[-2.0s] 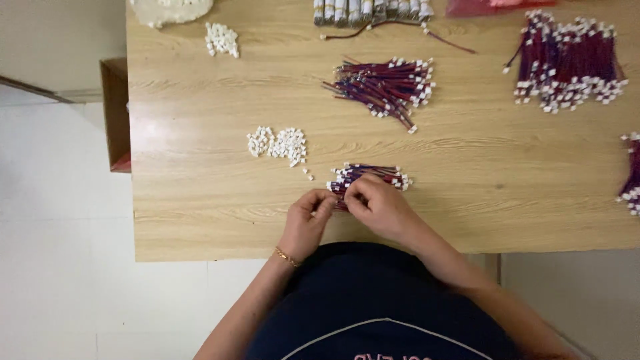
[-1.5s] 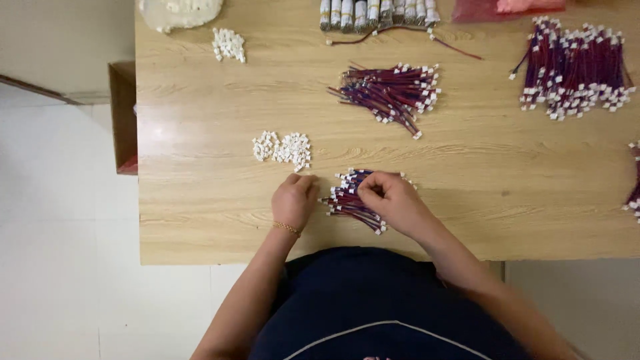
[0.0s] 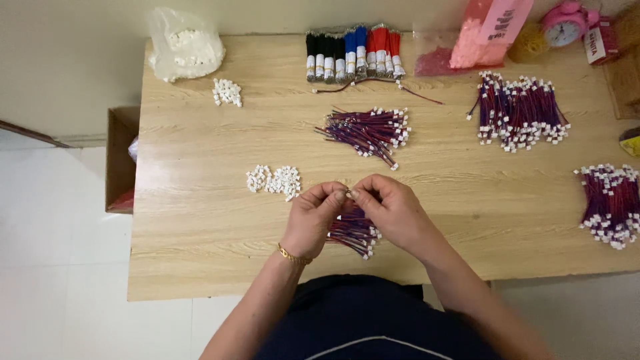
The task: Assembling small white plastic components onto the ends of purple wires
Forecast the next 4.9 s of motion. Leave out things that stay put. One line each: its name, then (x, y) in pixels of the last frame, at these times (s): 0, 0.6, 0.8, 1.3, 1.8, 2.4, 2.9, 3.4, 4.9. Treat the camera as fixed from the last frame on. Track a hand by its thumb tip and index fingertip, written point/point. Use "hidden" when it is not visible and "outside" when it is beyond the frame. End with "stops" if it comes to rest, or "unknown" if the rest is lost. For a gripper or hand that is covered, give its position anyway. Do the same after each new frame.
left hand: (345, 194)/(346, 192) (344, 191)/(347, 191) (343, 190)/(347, 188) (340, 194)/(342, 183) (334, 187)/(343, 185) (340, 190)/(350, 194) (343, 194)/(351, 200) (346, 192)/(352, 199) (348, 188)/(348, 182)
right hand: (355, 195)/(355, 200) (354, 199)/(354, 200) (357, 194)/(357, 198) (360, 194)/(363, 199) (360, 197)/(363, 201) (358, 203)/(363, 205) (361, 204)/(368, 203) (356, 202)/(360, 202) (359, 198)/(366, 202)

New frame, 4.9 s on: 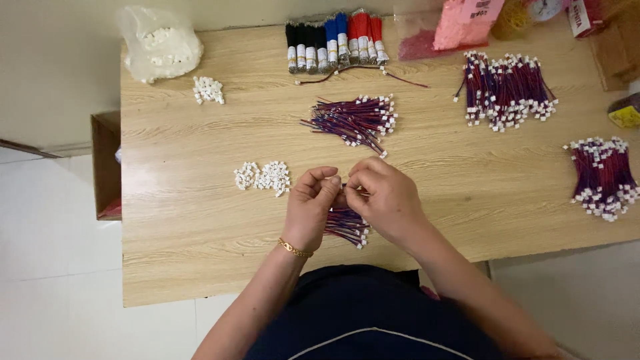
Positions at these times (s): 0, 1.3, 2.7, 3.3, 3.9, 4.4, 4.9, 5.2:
purple and red wire with white plug: hidden (374, 163) (347, 187) (342, 182) (338, 213) (340, 198) (343, 192) (349, 193)
small white plastic connector: hidden (290, 199) (290, 199) (290, 199) (290, 199) (305, 194) (326, 187) (341, 189)
left hand: (336, 179)/(335, 173) (366, 178)/(366, 157) (333, 184)/(338, 182) (333, 183)/(338, 186) (313, 216)/(312, 213) (293, 202)/(291, 202) (328, 192)/(326, 182) (337, 194)/(340, 186)
right hand: (346, 188)/(353, 193) (385, 171)/(383, 163) (355, 193)/(359, 191) (353, 182)/(352, 182) (343, 217)/(343, 213) (341, 201)/(340, 201) (347, 197)/(351, 196) (350, 194)/(357, 195)

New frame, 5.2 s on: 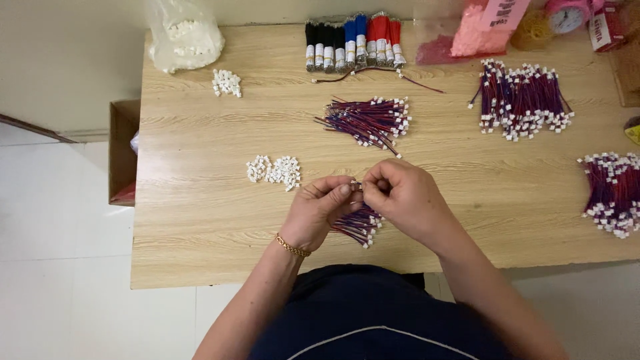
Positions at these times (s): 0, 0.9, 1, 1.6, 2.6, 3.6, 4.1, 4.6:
purple and red wire with white plug: (361, 187) (360, 177) (359, 176) (358, 178) (354, 175) (360, 171) (359, 176) hidden
small white plastic connector: (353, 183) (353, 175) (351, 174) (350, 177) (349, 174) (353, 170) hidden hidden
left hand: (348, 187)/(352, 180) (349, 178)/(351, 174) (341, 178)/(344, 171) (345, 181)/(348, 173) (344, 176)/(348, 168) (346, 172)/(351, 166) (350, 178)/(353, 172) (334, 196)/(330, 185)
right hand: (362, 188)/(369, 189) (362, 176)/(367, 178) (362, 175)/(368, 178) (361, 178)/(367, 181) (358, 173)/(357, 176) (367, 171)/(372, 177) (361, 176)/(366, 180) (397, 161)/(406, 152)

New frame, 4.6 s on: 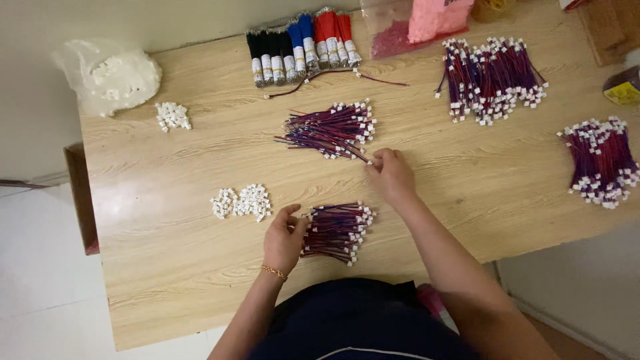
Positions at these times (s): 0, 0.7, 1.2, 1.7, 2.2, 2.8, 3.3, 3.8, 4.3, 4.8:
purple and red wire with white plug: (356, 154) (349, 210) (332, 206) (314, 214) (309, 209) (301, 246) (303, 238) (299, 230) (305, 229) (309, 229)
small white plastic connector: hidden hidden hidden hidden hidden hidden hidden (270, 220) (296, 225) (305, 227)
left hand: (306, 220)/(301, 208) (347, 211)/(349, 206) (292, 219)/(299, 221) (286, 210)/(296, 206) (297, 211)/(303, 213) (291, 246)/(293, 242) (263, 220)/(257, 219) (276, 223)/(266, 218) (296, 229)/(295, 220) (303, 228)/(307, 224)
right hand: (368, 170)/(376, 159) (352, 215)/(353, 212) (343, 210)/(342, 190) (318, 220)/(321, 220) (316, 214)/(317, 220) (307, 249)/(311, 248) (307, 243)/(309, 240) (303, 236)/(303, 234) (309, 243)/(313, 242) (308, 240)/(314, 241)

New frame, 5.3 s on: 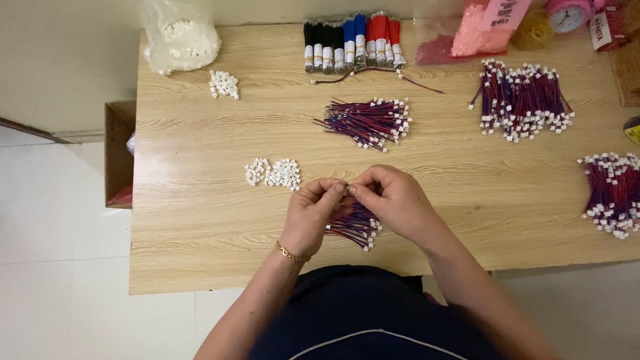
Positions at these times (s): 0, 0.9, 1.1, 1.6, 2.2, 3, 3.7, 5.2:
left hand: (342, 186)/(345, 188) (340, 185)/(345, 181) (338, 185)/(344, 180) (338, 186)/(345, 181) (342, 187)/(348, 183) (345, 185)/(349, 182) (340, 180)/(346, 175) (333, 199)/(334, 190)
right hand: (355, 192)/(355, 190) (362, 187)/(363, 188) (362, 189)/(362, 191) (361, 191)/(362, 195) (360, 193)/(361, 195) (356, 189)/(358, 191) (356, 188)/(363, 189) (381, 156)/(385, 151)

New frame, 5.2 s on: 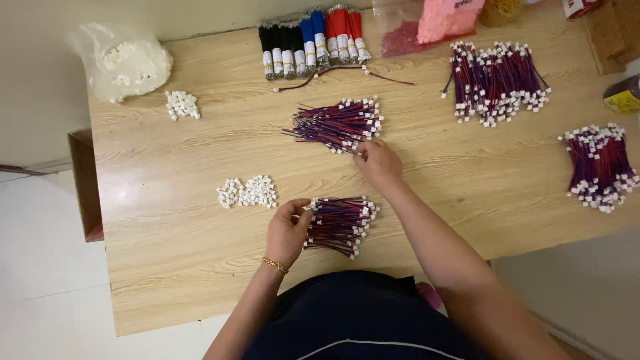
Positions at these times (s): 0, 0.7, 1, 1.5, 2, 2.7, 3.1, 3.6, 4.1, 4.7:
purple and red wire with white plug: (345, 148) (349, 193) (344, 197) (342, 185) (319, 201) (323, 194) (321, 198) (317, 217) (322, 214) (322, 202)
left hand: (309, 214)/(310, 204) (348, 193)/(351, 188) (330, 205)/(334, 203) (306, 203)/(309, 202) (314, 205)/(319, 205) (312, 195)/(316, 196) (310, 202)/(311, 201) (293, 220)/(293, 213) (278, 205)/(277, 203) (294, 196)/(304, 192)
right hand: (355, 161)/(359, 154) (356, 198)/(354, 190) (360, 200)/(360, 188) (369, 188)/(370, 161) (323, 208)/(326, 204) (333, 197)/(333, 196) (330, 199)/(328, 192) (318, 219)/(320, 216) (324, 220)/(326, 218) (328, 208)/(329, 208)

